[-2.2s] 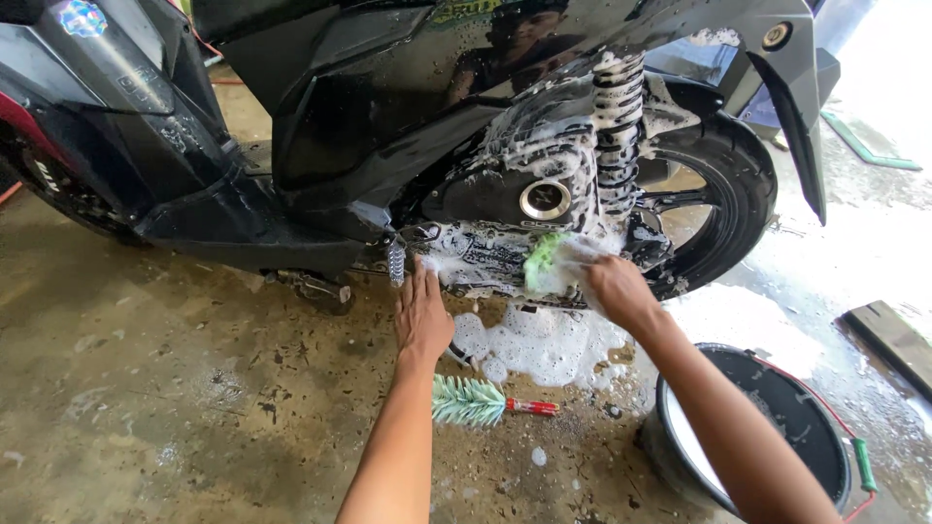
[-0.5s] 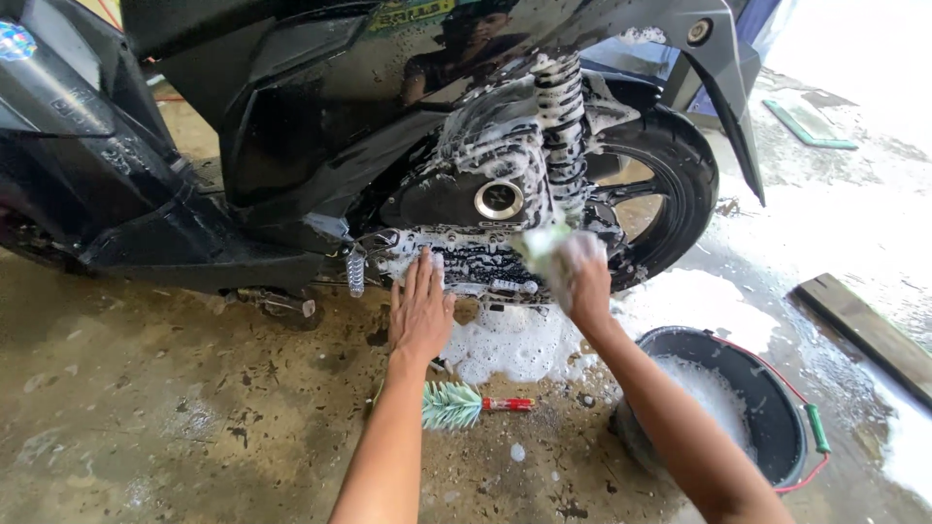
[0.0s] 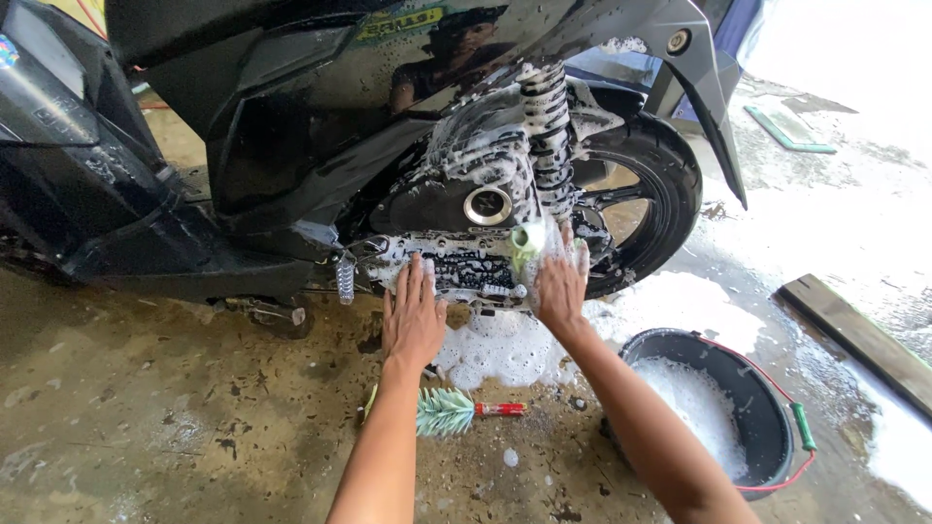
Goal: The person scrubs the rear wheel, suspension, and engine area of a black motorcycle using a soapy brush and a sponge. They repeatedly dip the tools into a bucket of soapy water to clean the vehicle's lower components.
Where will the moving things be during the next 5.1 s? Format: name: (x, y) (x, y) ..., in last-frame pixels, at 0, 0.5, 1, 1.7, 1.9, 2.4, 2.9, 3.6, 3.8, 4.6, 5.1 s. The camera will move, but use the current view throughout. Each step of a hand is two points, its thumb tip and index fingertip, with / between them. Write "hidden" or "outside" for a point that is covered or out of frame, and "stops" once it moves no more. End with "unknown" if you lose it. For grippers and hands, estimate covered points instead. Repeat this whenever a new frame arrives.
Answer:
light green soapy wash cloth: (534, 247) (552, 278) (547, 253) (537, 255) (552, 282) (541, 258) (543, 274) (549, 277) (541, 256) (541, 262) (551, 275)
left hand: (441, 297)/(427, 273) (441, 298)/(425, 273) (440, 299)/(425, 274) (439, 301)/(425, 269) (438, 306)/(426, 269) (428, 319)/(423, 267) (432, 321)/(425, 269) (431, 323)/(426, 268) (431, 321)/(424, 269) (431, 321)/(424, 270) (442, 314)/(433, 261)
right hand: (531, 266)/(542, 228) (550, 290)/(556, 283) (524, 285)/(530, 247) (515, 283)/(528, 250) (529, 319)/(527, 284) (519, 297)/(535, 274) (515, 299)/(530, 271) (523, 313)/(535, 283) (523, 269)/(542, 230) (526, 273)/(526, 241) (534, 300)/(538, 276)

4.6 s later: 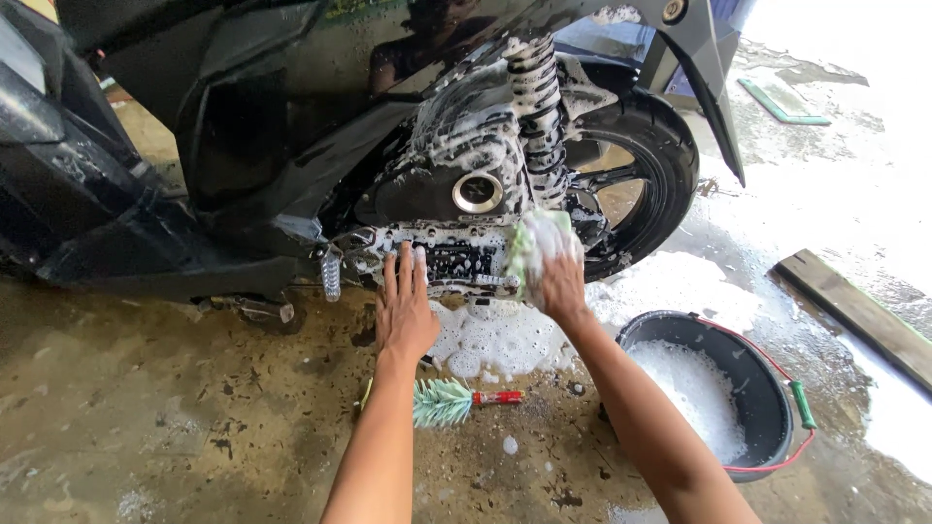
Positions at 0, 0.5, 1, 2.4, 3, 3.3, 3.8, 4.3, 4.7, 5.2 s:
light green soapy wash cloth: (537, 246) (548, 259) (543, 135) (547, 210) (523, 174) (536, 209) (529, 207) (592, 232) (570, 202) (578, 210)
left hand: (426, 310)/(417, 258) (437, 302)/(426, 248) (474, 287)/(463, 255) (476, 286)/(467, 251) (474, 287)/(467, 252) (472, 288)/(464, 255) (471, 284)/(464, 251) (519, 285)/(507, 243) (523, 285)/(518, 247) (523, 286)/(513, 255)
right hand: (523, 257)/(522, 224) (532, 285)/(535, 260) (519, 144)/(529, 110) (540, 236)/(543, 229) (510, 177)/(504, 172) (525, 234)/(534, 225) (532, 235)/(531, 206) (582, 216)/(590, 211) (554, 233)/(562, 212) (558, 241)/(561, 238)

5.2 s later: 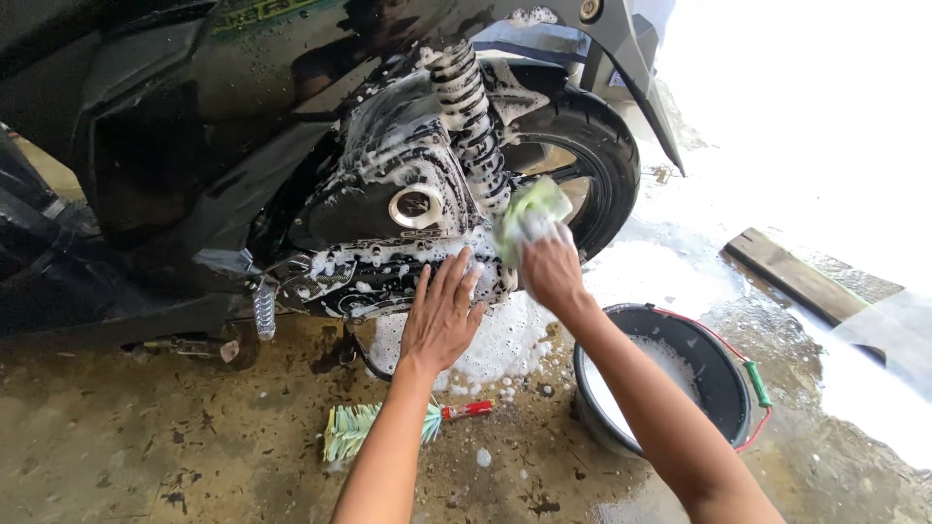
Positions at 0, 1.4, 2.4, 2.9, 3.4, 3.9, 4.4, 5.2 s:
light green soapy wash cloth: (532, 215) (530, 204) (540, 216) (523, 206) (542, 223) (535, 206) (546, 234) (503, 238)
left hand: (482, 301)/(469, 269) (479, 294)/(469, 270) (479, 294)/(469, 276) (480, 294)/(470, 276) (481, 295)/(474, 274) (482, 295)/(472, 274) (479, 295)/(468, 272) (468, 294)/(452, 261)
right hand: (514, 249)/(518, 245) (534, 218)/(548, 207) (527, 228)/(531, 225) (510, 229)/(525, 209) (551, 227)/(546, 216) (524, 221)/(532, 203) (515, 272)/(521, 240) (480, 275)/(478, 244)

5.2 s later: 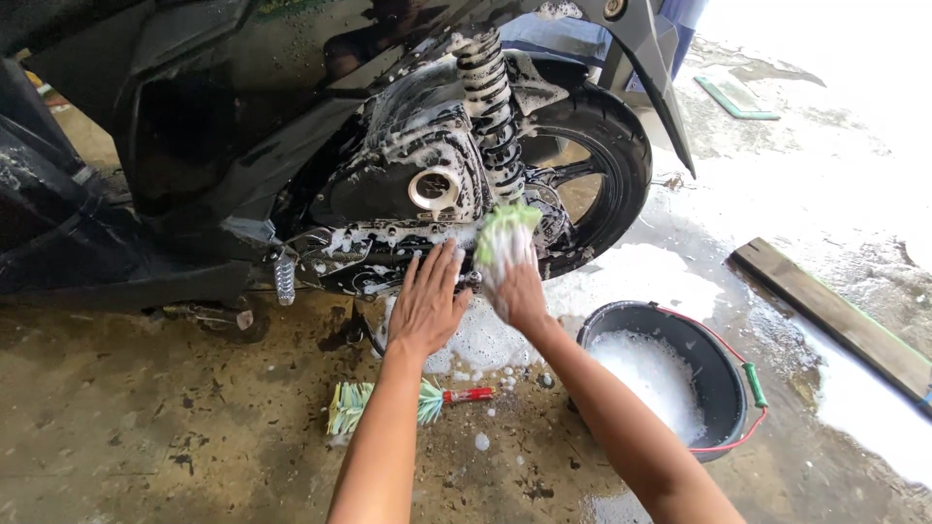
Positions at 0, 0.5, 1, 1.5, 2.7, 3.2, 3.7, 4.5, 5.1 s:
light green soapy wash cloth: (505, 234) (508, 232) (505, 320) hidden (299, 399) (354, 369) (503, 327) (607, 358) (628, 338)
green bristle brush with red handle: (424, 403) (424, 403) (424, 403) (424, 403) (156, 371) (162, 380) (167, 402) stops
left hand: (470, 286)/(455, 254) (468, 298)/(454, 264) (435, 339)/(442, 305) (385, 389)/(382, 353) (228, 432)/(203, 405) (271, 409)/(245, 382) (475, 337)/(460, 326) (557, 364)/(555, 347) (554, 360)/(556, 344)
right hand: (482, 270)/(481, 240) (488, 269)/(501, 231) (493, 341)/(505, 310) (476, 370)/(476, 367) (291, 398)/(298, 371) (345, 363)/(341, 346) (506, 324)/(496, 324) (611, 349)/(616, 336) (620, 333)/(621, 326)

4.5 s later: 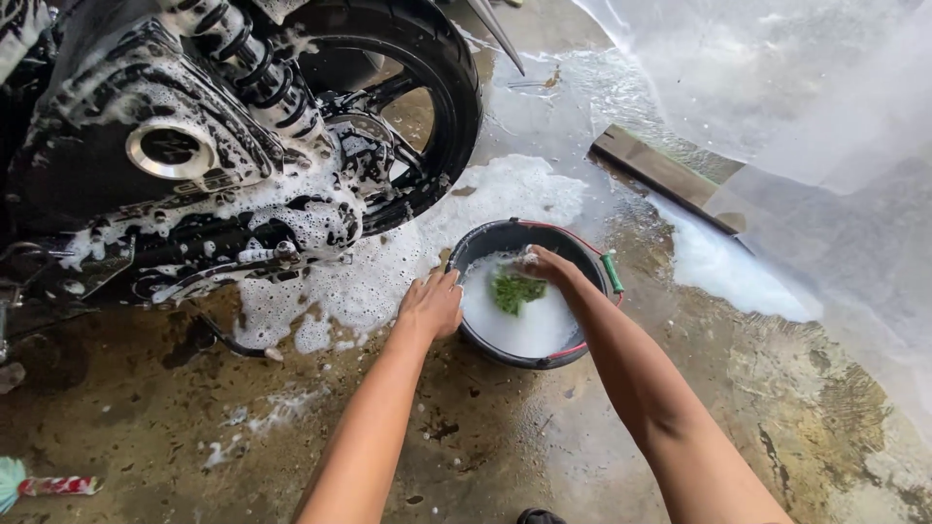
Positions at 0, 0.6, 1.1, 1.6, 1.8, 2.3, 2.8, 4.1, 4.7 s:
light green soapy wash cloth: (514, 287) (525, 264) (513, 269) (517, 265) (510, 235) (507, 215) (368, 187) (342, 211) (340, 191)
left hand: (455, 310)/(452, 293) (453, 307)/(454, 290) (449, 308)/(452, 291) (442, 294)/(445, 272) (436, 273)/(438, 241) (411, 263)/(416, 227) (260, 233)/(231, 202) (285, 275)/(254, 246) (284, 272)/(255, 247)
right hand: (515, 278)/(520, 262) (515, 262)/(518, 253) (511, 270)/(515, 260) (536, 209)/(537, 219) (523, 205)/(525, 205) (509, 191)/(515, 183) (373, 138)/(373, 141) (320, 265)/(319, 215) (323, 252)/(326, 202)

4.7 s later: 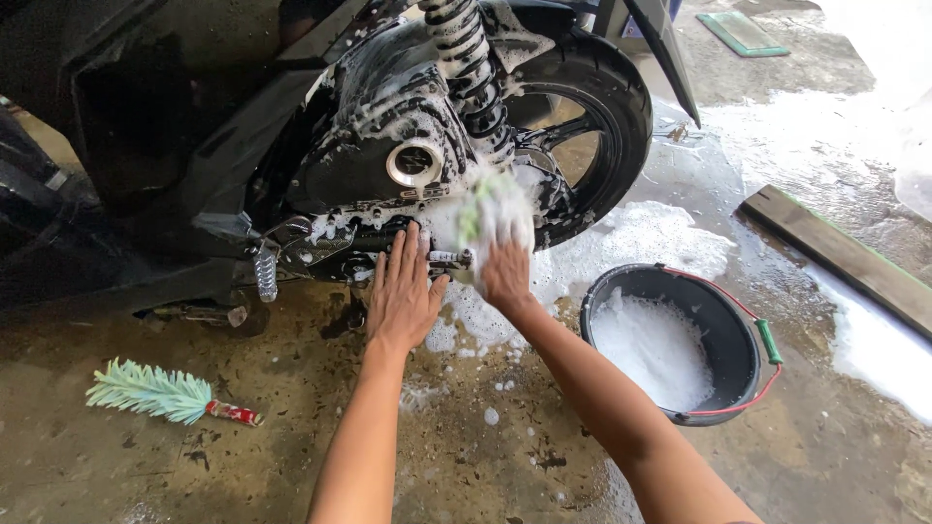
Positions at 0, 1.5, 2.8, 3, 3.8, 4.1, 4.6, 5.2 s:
light green soapy wash cloth: (492, 210) (550, 181) (524, 186) (527, 181) (524, 178) (528, 184) (530, 181) (523, 178)
left hand: (448, 272)/(421, 246) (489, 266)/(470, 228) (480, 267)/(472, 237) (476, 269)/(471, 238) (464, 266)/(471, 235) stops
right hand: (465, 260)/(477, 216) (555, 161)/(552, 150) (540, 171)/(549, 169) (535, 171)/(543, 180) (513, 163)/(522, 168) (535, 187)/(537, 176) (520, 183)/(529, 179) (530, 178)/(544, 168)

